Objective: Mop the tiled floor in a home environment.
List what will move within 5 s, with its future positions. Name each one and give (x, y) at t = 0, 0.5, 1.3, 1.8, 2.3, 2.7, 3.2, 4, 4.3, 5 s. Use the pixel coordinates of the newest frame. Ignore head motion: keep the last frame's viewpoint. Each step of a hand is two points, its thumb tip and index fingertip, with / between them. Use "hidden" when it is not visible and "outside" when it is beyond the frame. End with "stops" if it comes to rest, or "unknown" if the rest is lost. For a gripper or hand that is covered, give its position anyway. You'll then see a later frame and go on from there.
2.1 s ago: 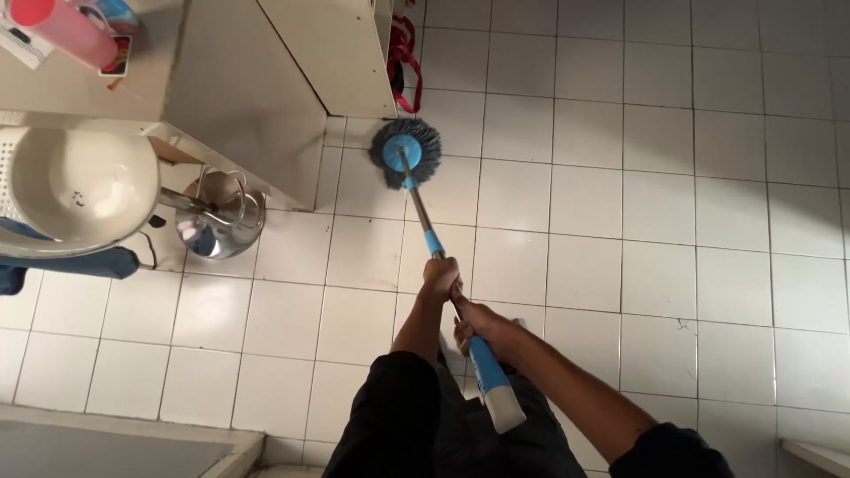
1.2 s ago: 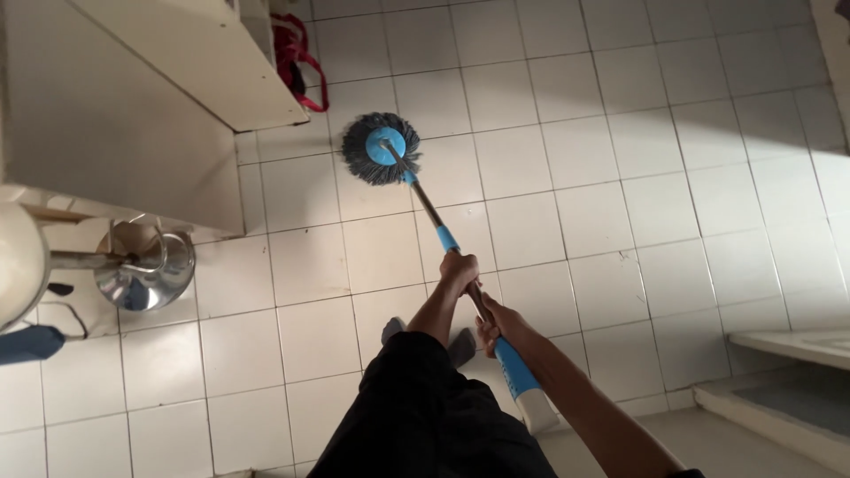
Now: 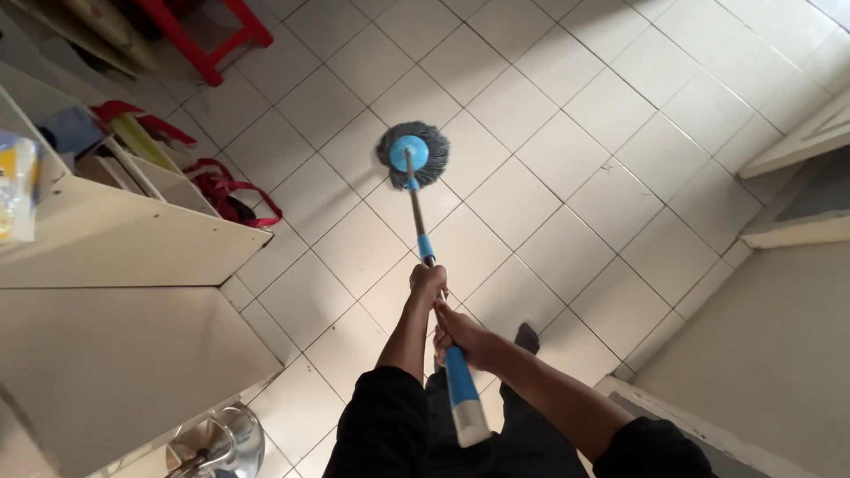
blue spin mop with grey head: (425, 246) (471, 237) (504, 233) (449, 264) (531, 322) (594, 424) (550, 424) (481, 410) (542, 464) (574, 476)
left hand: (437, 274)/(439, 278) (495, 261)/(492, 265) (512, 260)/(511, 269) (467, 289)/(465, 293) (542, 347)/(533, 350) (584, 450)/(576, 452) (541, 440)/(535, 447) (483, 432)/(479, 434) outside outside
right hand: (438, 299)/(443, 328) (511, 293)/(510, 319) (518, 284)/(515, 316) (481, 319)/(481, 352) (544, 398)/(531, 426) outside outside outside outside outside

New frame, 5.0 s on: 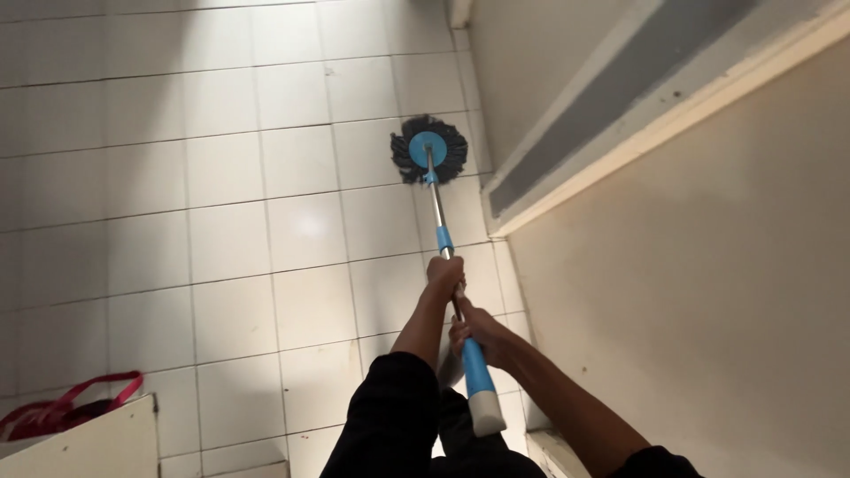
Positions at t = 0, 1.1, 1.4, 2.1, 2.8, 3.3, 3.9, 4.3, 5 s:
blue spin mop with grey head: (444, 238) (335, 306) (389, 291) (343, 355) outside (320, 465) (361, 415) outside outside
left hand: (458, 258)/(460, 269) (370, 321)/(370, 323) (417, 307)/(418, 313) (379, 346)/(384, 349) outside (369, 429)/(371, 428) (396, 398)/(390, 398) outside outside/(367, 477)
right hand: (462, 289)/(457, 320) (383, 354)/(387, 389) (430, 350)/(433, 384) (393, 401)/(412, 429) outside (393, 473)/outside (421, 456)/outside outside outside

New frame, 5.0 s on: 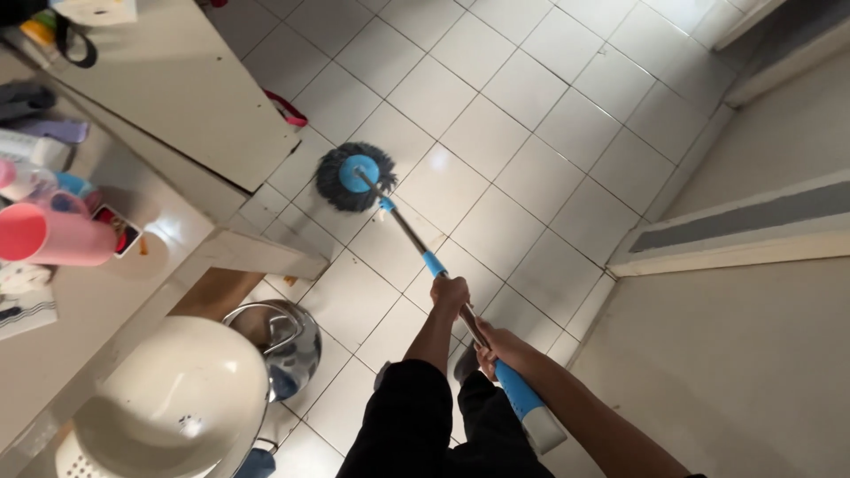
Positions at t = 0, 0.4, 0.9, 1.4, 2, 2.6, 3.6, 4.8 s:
blue spin mop with grey head: (433, 264) (488, 253) (394, 260) (369, 275) (476, 212) (489, 176) (431, 141) (462, 237)
left hand: (459, 285)/(451, 282) (507, 276)/(494, 276) (414, 280)/(412, 285) (386, 275)/(399, 293) (487, 224)/(487, 239) (499, 211)/(497, 215) (452, 166)/(444, 171) (475, 265)/(472, 272)
right hand: (477, 316)/(478, 349) (520, 312)/(520, 343) (409, 315)/(414, 350) (415, 323)/(422, 353) (509, 270)/(506, 295) (515, 224)/(514, 249) (471, 182)/(474, 204) (483, 289)/(481, 325)

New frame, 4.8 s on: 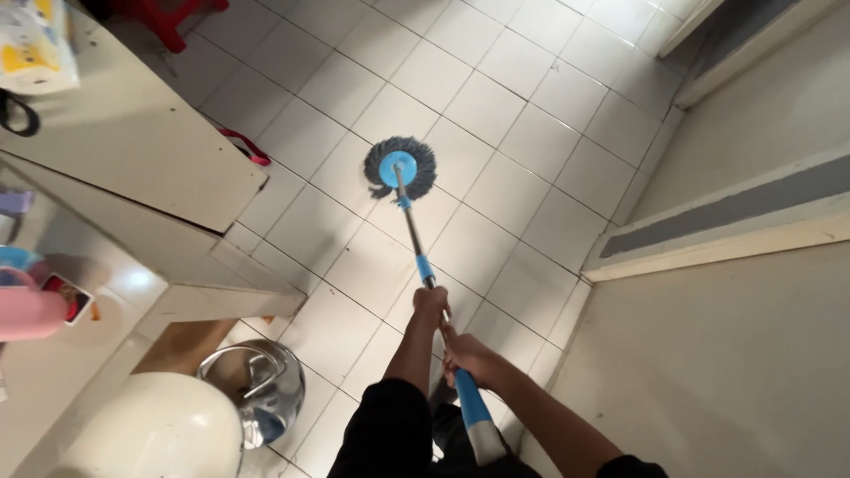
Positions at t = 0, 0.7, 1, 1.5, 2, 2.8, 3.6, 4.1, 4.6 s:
blue spin mop with grey head: (424, 268) (346, 320) (384, 353) (379, 427) (283, 464) (428, 474) outside outside outside
left hand: (441, 293)/(440, 300) (376, 340)/(371, 339) (406, 379)/(397, 374) (398, 445)/(395, 443) (316, 469)/(317, 467) outside outside outside outside
right hand: (445, 320)/(445, 357) (379, 378)/(378, 416) (403, 432)/(393, 469) outside outside outside outside outside outside

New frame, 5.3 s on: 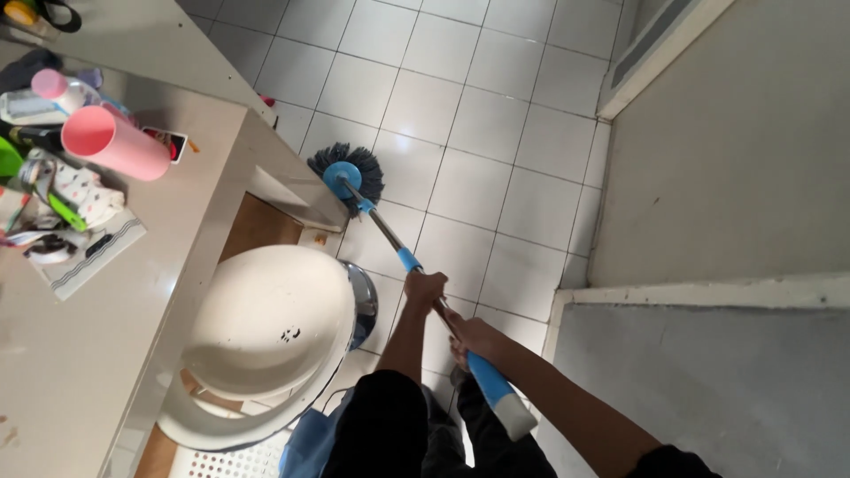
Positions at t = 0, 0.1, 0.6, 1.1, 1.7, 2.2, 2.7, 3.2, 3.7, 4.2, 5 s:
blue spin mop with grey head: (408, 259) (420, 250) (476, 198) (498, 111) (516, 166) (514, 186) (497, 108) (520, 179) (508, 232) (465, 275) (454, 317)
left hand: (443, 275)/(434, 280) (453, 270)/(445, 275) (495, 209)/(493, 224) (511, 134)/(512, 149) (527, 184)/(528, 202) (522, 204)/(526, 221) (503, 127)/(506, 145) (528, 192)/(529, 213) (516, 248)/(520, 266) (476, 290)/(481, 305) (474, 324)/(476, 339)
right hand: (446, 308)/(456, 343) (459, 298)/(468, 331) (517, 244)/(520, 276) (530, 143)/(529, 171) (548, 212)/(551, 241) (539, 238)/(547, 264) (515, 147)/(520, 172) (549, 234)/(554, 260) (533, 291)/(535, 323) (488, 340)/(492, 374) (489, 387)/(493, 427)

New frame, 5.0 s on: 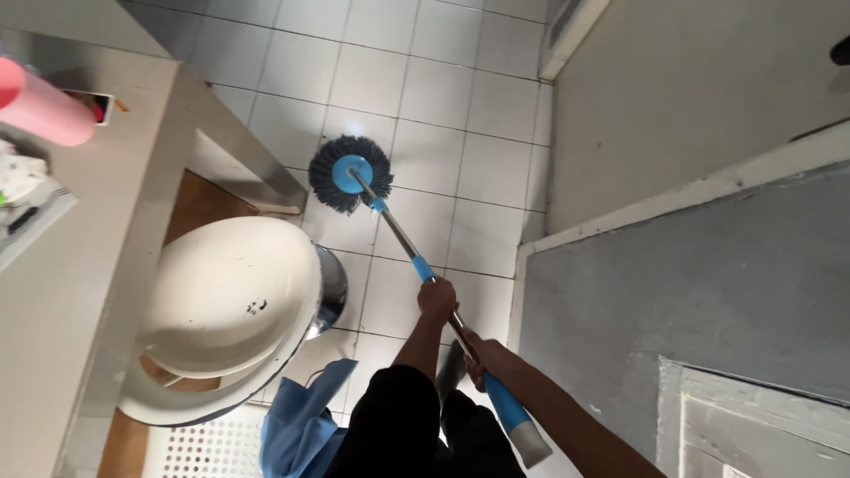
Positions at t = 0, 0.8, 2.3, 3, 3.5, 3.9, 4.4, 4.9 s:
blue spin mop with grey head: (422, 268) (451, 217) (468, 174) (392, 192) (484, 181) (436, 177) (393, 242) (460, 277)
left hand: (442, 277)/(447, 292) (464, 232)/(471, 244) (484, 206)/(478, 212) (415, 218)/(408, 217) (510, 225)/(499, 221) (444, 194)/(449, 210) (419, 267)/(406, 264) (476, 319)/(469, 312)
right hand: (463, 324)/(470, 360) (480, 264)/(483, 290) (494, 219)/(495, 246) (434, 229)/(439, 257) (523, 227)/(522, 255) (456, 226)/(456, 256) (428, 298)/(431, 327) (484, 350)/(471, 381)

